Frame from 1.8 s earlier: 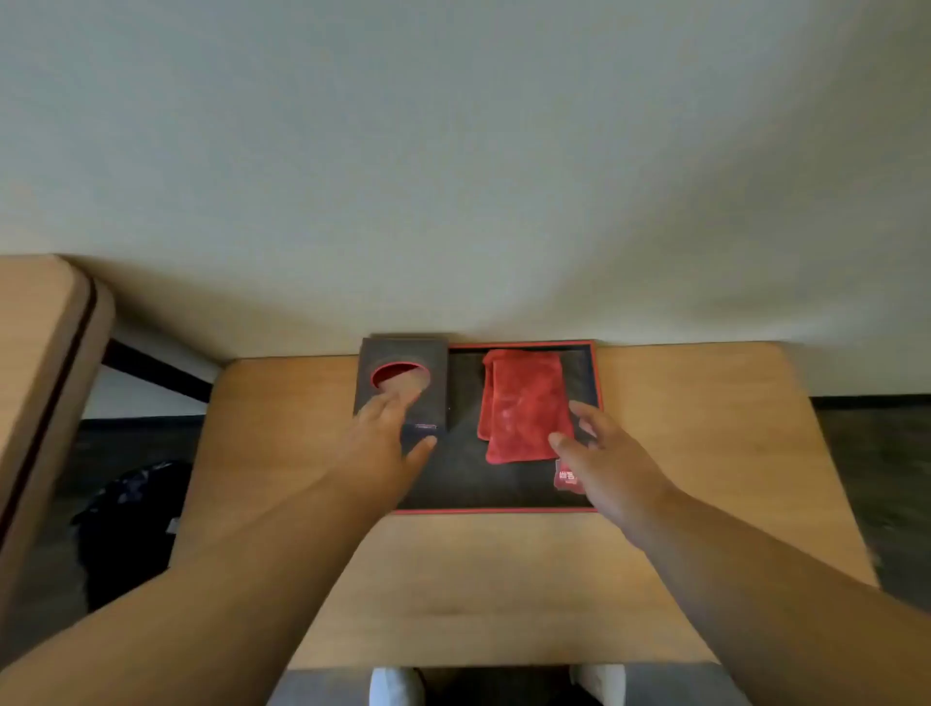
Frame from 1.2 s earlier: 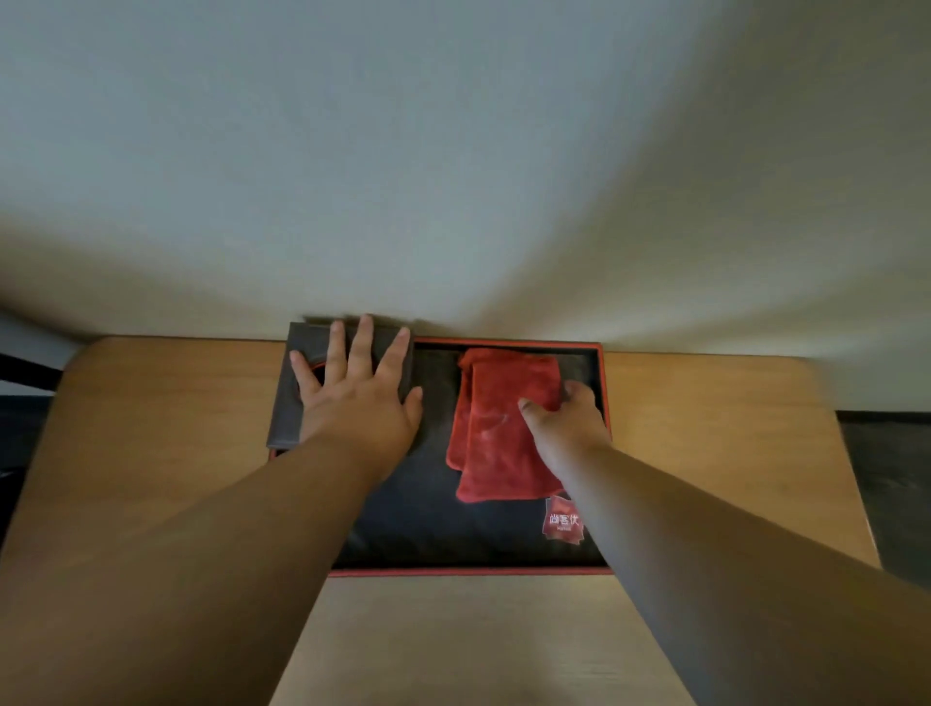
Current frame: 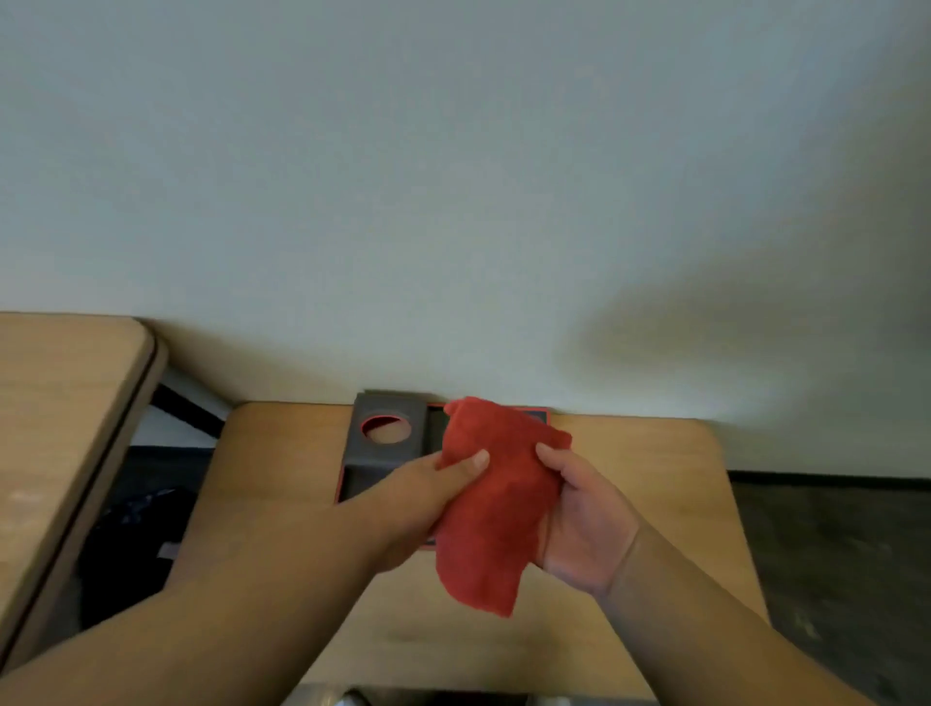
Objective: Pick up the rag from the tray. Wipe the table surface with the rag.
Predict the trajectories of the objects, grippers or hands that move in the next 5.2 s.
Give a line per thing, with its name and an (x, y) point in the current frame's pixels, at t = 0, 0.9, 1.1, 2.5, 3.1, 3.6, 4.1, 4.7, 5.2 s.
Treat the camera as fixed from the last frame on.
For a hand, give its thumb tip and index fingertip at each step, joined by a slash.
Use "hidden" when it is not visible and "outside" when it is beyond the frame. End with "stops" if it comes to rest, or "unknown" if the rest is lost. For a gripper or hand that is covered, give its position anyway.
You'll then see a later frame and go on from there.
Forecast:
red rag: (496, 499) outside hidden outside outside outside outside outside outside

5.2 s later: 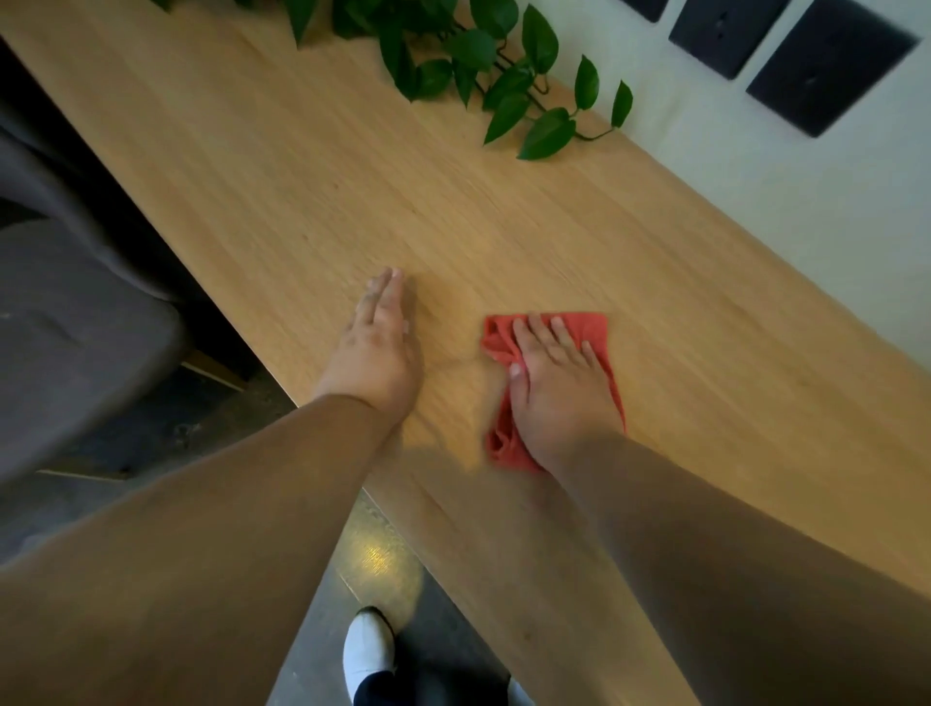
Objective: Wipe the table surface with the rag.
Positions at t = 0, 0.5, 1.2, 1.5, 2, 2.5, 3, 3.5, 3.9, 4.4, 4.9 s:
red rag: (551, 387) (491, 420) (546, 517) (505, 337) (699, 502) (676, 474) (585, 367) (728, 588) (493, 410) (668, 636) (494, 470)
left hand: (401, 320)/(389, 263) (409, 323)/(402, 274) (419, 331)/(421, 289) (420, 328)/(419, 286) (469, 350)/(428, 286) (469, 348)/(431, 284) (468, 349)/(433, 285) (459, 345)/(442, 291) (432, 333)/(442, 298) (432, 333)/(442, 297) (402, 317)/(438, 294)
right hand: (517, 360)/(518, 316) (451, 431)/(425, 398) (481, 546)/(476, 463) (445, 326)/(465, 272) (639, 473)/(681, 419) (614, 442)/(657, 389) (539, 353)/(561, 301) (667, 539)/(730, 501) (453, 381)/(492, 335) (630, 603)/(686, 551) (454, 430)/(518, 390)

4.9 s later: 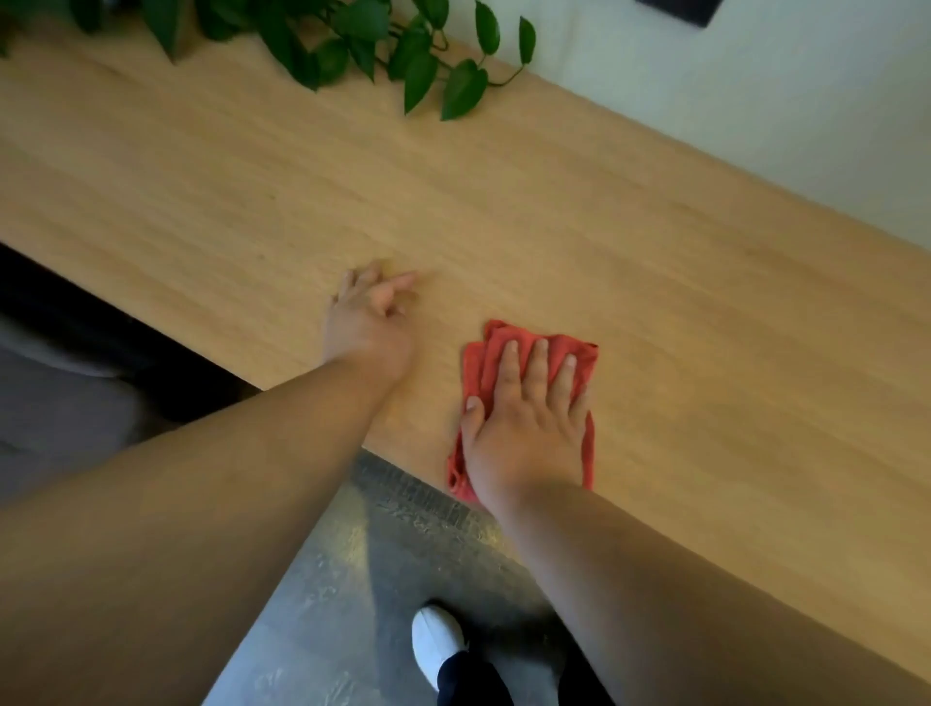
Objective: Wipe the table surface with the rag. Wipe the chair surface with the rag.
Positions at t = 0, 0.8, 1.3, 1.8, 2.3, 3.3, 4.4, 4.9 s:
red rag: (525, 415) (467, 439) (682, 414) (824, 344) (864, 683) outside outside outside
left hand: (388, 305)/(414, 273) (312, 315)/(304, 290) (460, 389)/(454, 369) (802, 334)/(758, 353) outside/(744, 614) unknown
right hand: (478, 392)/(521, 338) (436, 456)/(396, 419) (659, 434)/(617, 405) unknown

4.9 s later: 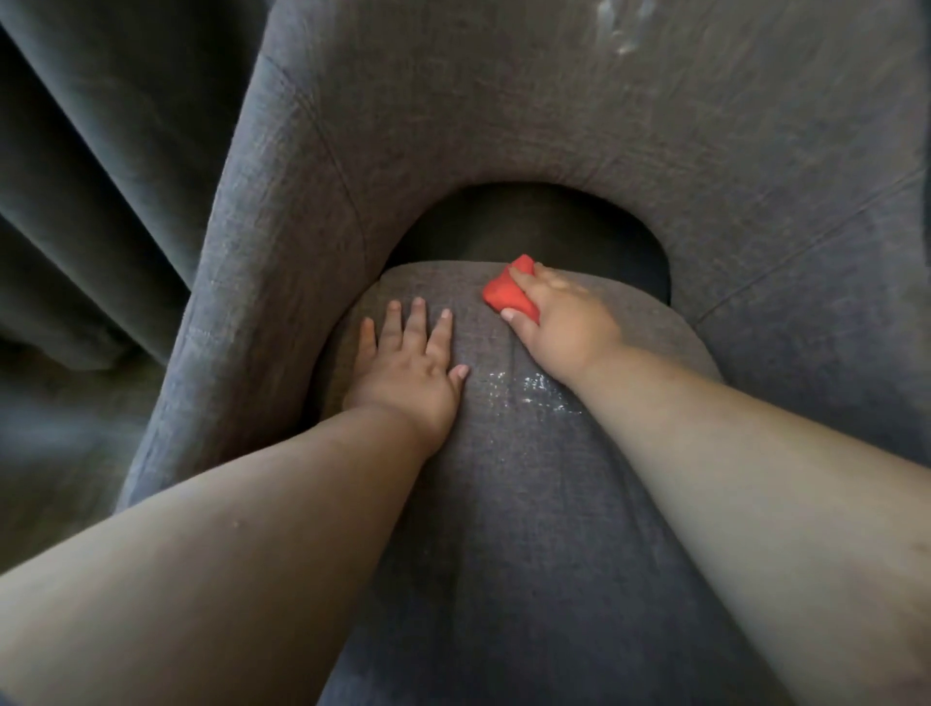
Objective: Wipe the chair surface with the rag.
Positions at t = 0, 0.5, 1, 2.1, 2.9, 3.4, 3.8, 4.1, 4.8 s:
red rag: (519, 294) (529, 532) (518, 316) (508, 367) (513, 573) (503, 292) (501, 489) (510, 537) (503, 433)
right hand: (502, 314)/(514, 265) (516, 587)/(485, 527) (534, 343)/(501, 296) (526, 397)/(484, 357) (539, 609)/(490, 561) (492, 314)/(501, 270) (504, 536)/(485, 477) (539, 560)/(499, 513) (503, 467)/(492, 415)

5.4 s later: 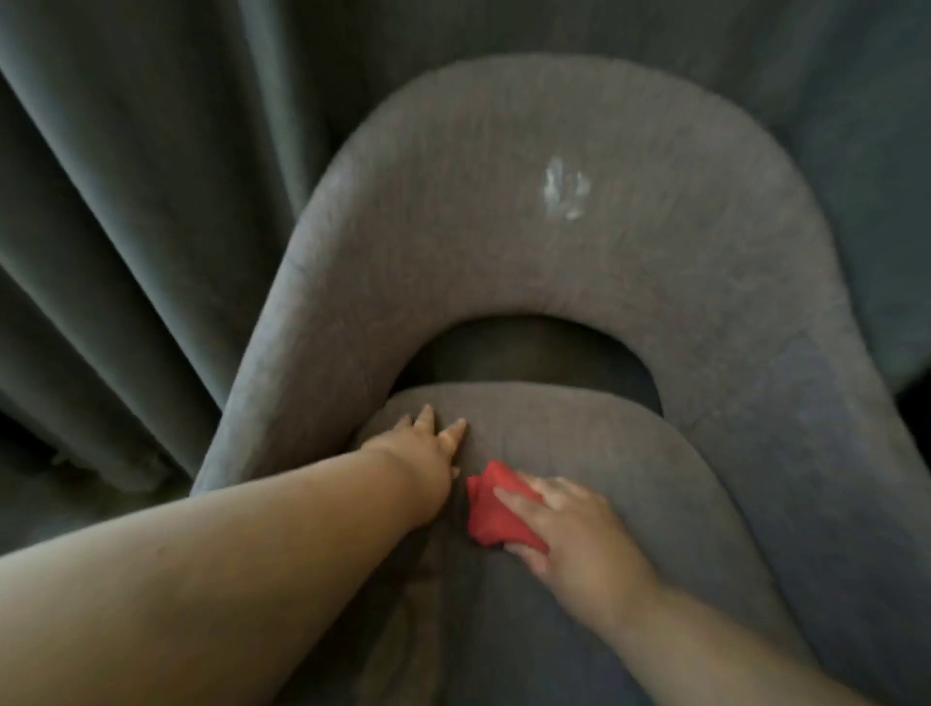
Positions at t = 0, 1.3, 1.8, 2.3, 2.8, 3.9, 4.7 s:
red rag: (508, 508) (567, 110) (534, 271) (528, 189) (618, 182) (556, 186) (570, 187)
left hand: (455, 459)/(459, 411) (470, 211)/(452, 81) (469, 220)/(453, 85) (466, 225)/(452, 92) (465, 225)/(453, 87) (463, 224)/(453, 88) (465, 232)/(455, 89)
right hand: (505, 558)/(488, 492) (564, 161)/(570, 85) (568, 284)/(534, 274) (519, 247)/(530, 168) (650, 243)/(635, 167) (525, 193)/(575, 136) (552, 189)/(597, 135)

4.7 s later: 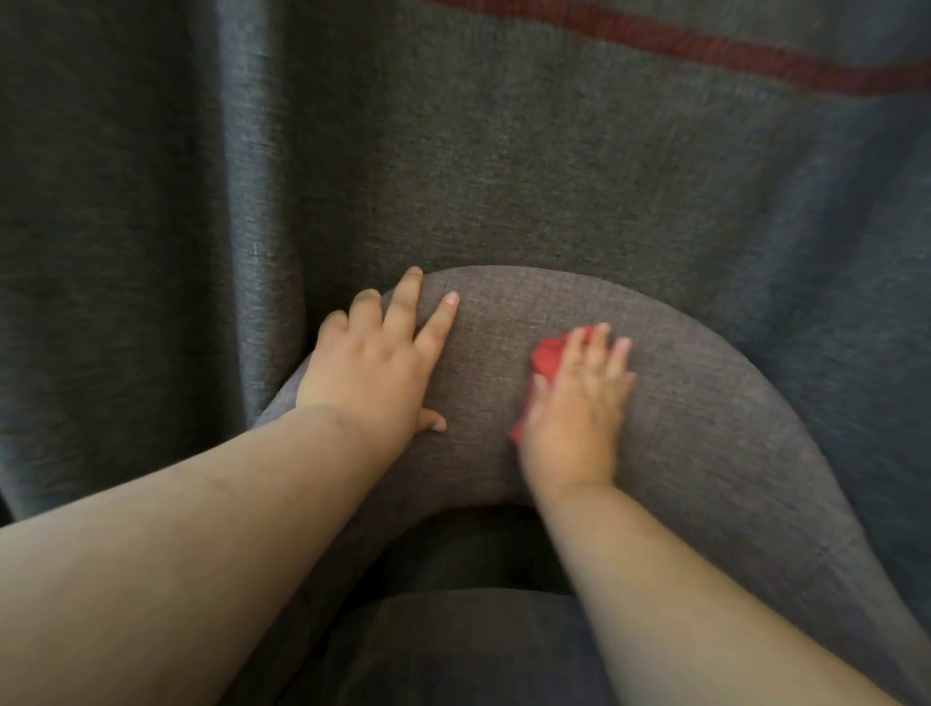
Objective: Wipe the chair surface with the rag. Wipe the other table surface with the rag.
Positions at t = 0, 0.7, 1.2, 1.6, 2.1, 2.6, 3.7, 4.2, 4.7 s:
red rag: (559, 374) (604, 364) (526, 386) (526, 446) (651, 481) hidden hidden hidden hidden
left hand: (449, 417)/(452, 284) (448, 426)/(454, 284) (450, 421)/(451, 285) (555, 465)/(548, 468) (592, 421)/(613, 436) unknown
right hand: (541, 375)/(584, 329) (574, 386)/(600, 331) (524, 419)/(501, 364) (545, 397)/(550, 363) (703, 426)/(626, 424) unknown

